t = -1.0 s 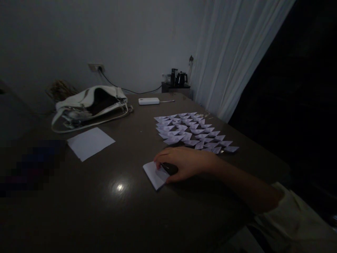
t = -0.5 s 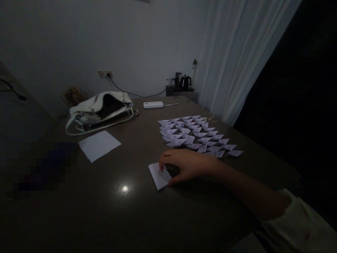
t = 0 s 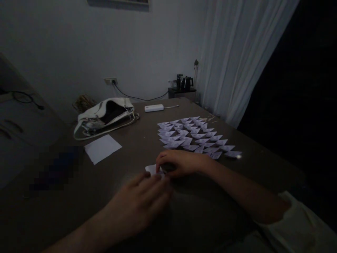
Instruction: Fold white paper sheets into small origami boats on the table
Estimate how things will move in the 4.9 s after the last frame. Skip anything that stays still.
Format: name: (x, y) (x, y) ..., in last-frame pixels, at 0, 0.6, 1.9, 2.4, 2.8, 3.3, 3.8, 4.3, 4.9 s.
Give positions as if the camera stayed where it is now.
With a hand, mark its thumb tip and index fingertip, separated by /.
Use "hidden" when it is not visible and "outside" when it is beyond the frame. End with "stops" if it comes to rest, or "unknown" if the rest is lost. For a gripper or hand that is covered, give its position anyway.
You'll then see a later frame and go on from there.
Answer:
small folded white paper: (155, 173) (157, 178) (159, 180) (159, 181) (159, 181) (159, 181) (159, 181) (160, 181) (162, 177)
left hand: (159, 196)/(168, 180) (153, 192)/(155, 185) (152, 195)/(157, 194) (152, 195)/(159, 194) (151, 194)/(164, 191) (150, 194)/(165, 192) (151, 194)/(165, 192) (154, 192)/(164, 191) (155, 188)/(165, 183)

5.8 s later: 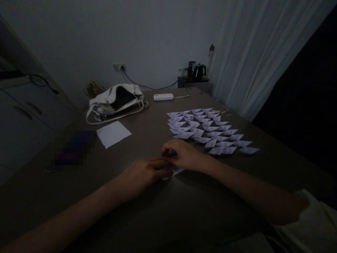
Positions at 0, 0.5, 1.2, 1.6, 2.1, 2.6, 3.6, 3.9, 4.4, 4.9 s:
small folded white paper: (173, 170) (173, 170) (175, 166) (167, 167) stops
left hand: (164, 177)/(175, 175) (164, 176)/(176, 176) (166, 178)/(173, 178) (158, 171)/(165, 171) (163, 171)/(164, 169) stops
right hand: (167, 159)/(164, 158) (167, 159)/(164, 158) (179, 151)/(172, 153) (178, 163)/(177, 166) (171, 163)/(170, 165) (169, 150)/(168, 153) (171, 153)/(171, 155) (170, 154)/(169, 155) (170, 160)/(170, 162) (171, 164)/(172, 166)

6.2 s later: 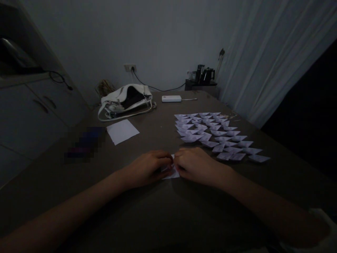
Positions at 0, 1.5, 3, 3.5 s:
right hand: (179, 165)/(180, 168) (178, 159)/(177, 159) (177, 154)/(177, 156) (177, 153)/(177, 155)

